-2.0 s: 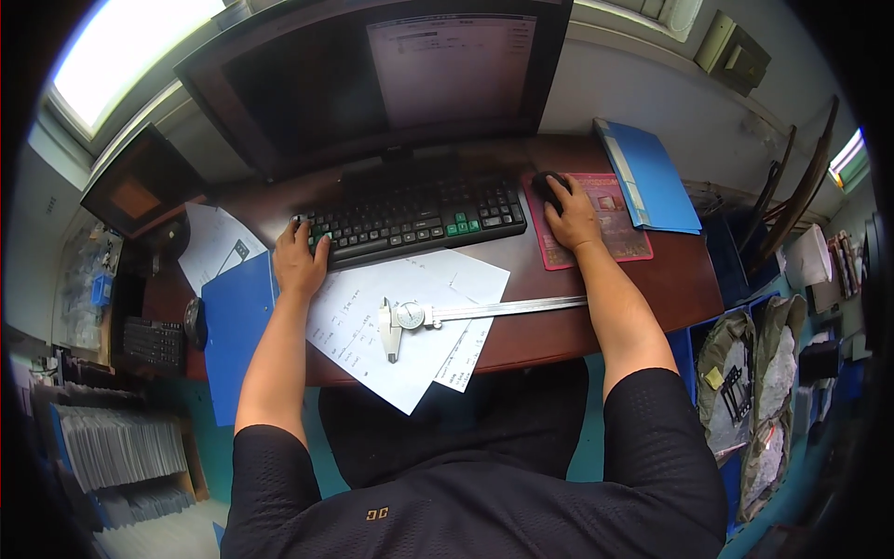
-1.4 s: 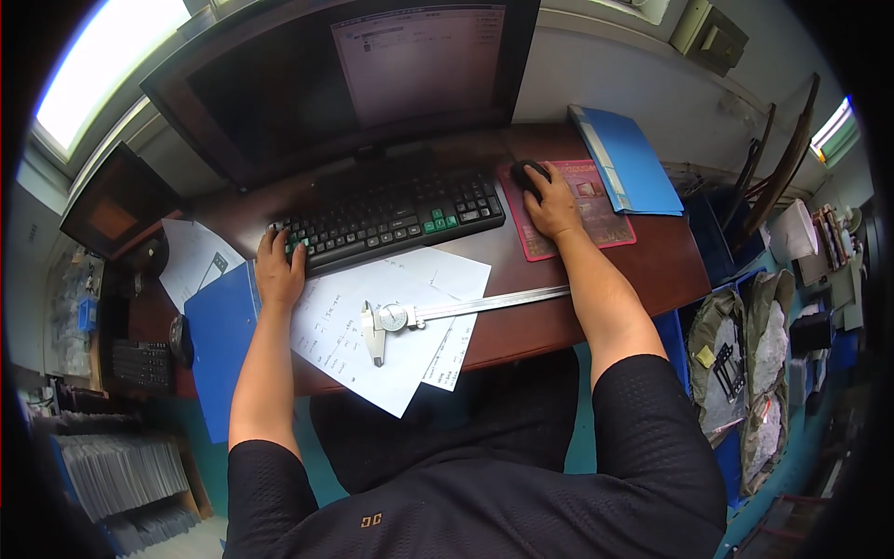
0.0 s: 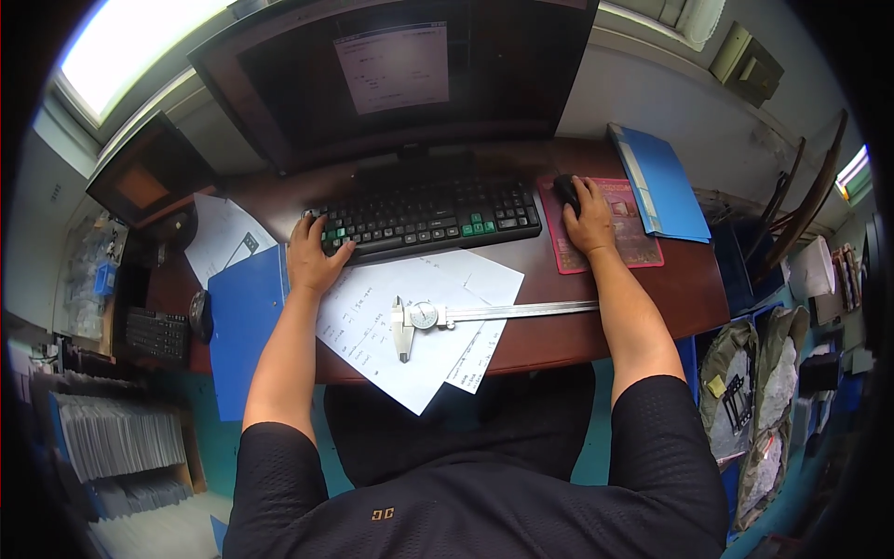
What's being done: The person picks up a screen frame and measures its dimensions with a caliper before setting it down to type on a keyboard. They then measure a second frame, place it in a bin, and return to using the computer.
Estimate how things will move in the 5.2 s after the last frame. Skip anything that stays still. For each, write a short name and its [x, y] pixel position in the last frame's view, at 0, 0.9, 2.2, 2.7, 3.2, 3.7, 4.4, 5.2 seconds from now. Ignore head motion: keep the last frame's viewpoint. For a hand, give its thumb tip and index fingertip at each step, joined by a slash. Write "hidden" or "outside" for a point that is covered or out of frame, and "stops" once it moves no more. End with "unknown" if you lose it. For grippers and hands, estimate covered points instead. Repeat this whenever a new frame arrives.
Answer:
left hand: [350, 244]/[323, 216] [346, 240]/[324, 215] [341, 221]/[320, 204] [344, 225]/[325, 203] [347, 225]/[329, 203] [354, 229]/[332, 204] [416, 234]/[397, 210] [338, 237]/[319, 216]

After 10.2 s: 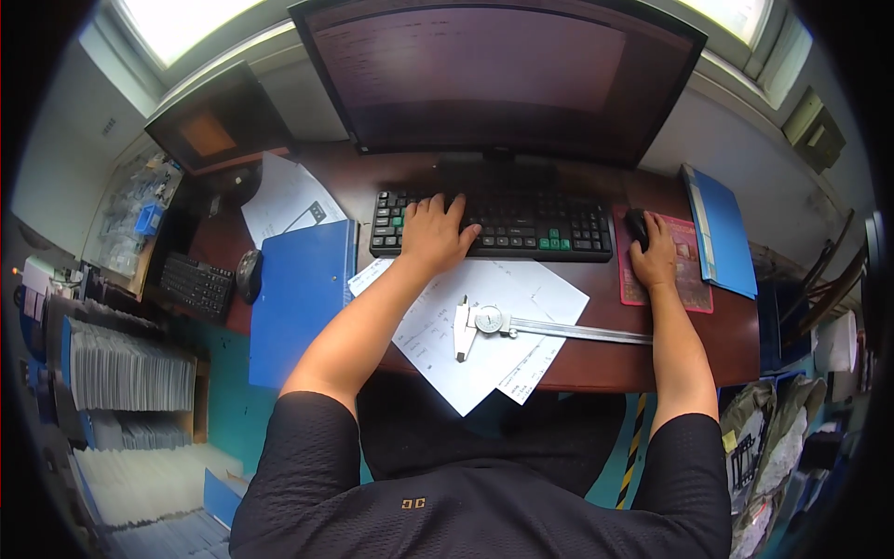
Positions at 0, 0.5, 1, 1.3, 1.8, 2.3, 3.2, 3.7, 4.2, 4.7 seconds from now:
left hand: [474, 231]/[462, 201] [530, 263]/[522, 217] [481, 221]/[467, 186] [414, 209]/[398, 190] [413, 207]/[400, 191] [414, 199]/[401, 187] [459, 259]/[452, 226] [490, 255]/[478, 217] [536, 252]/[539, 213] [560, 256]/[566, 219]

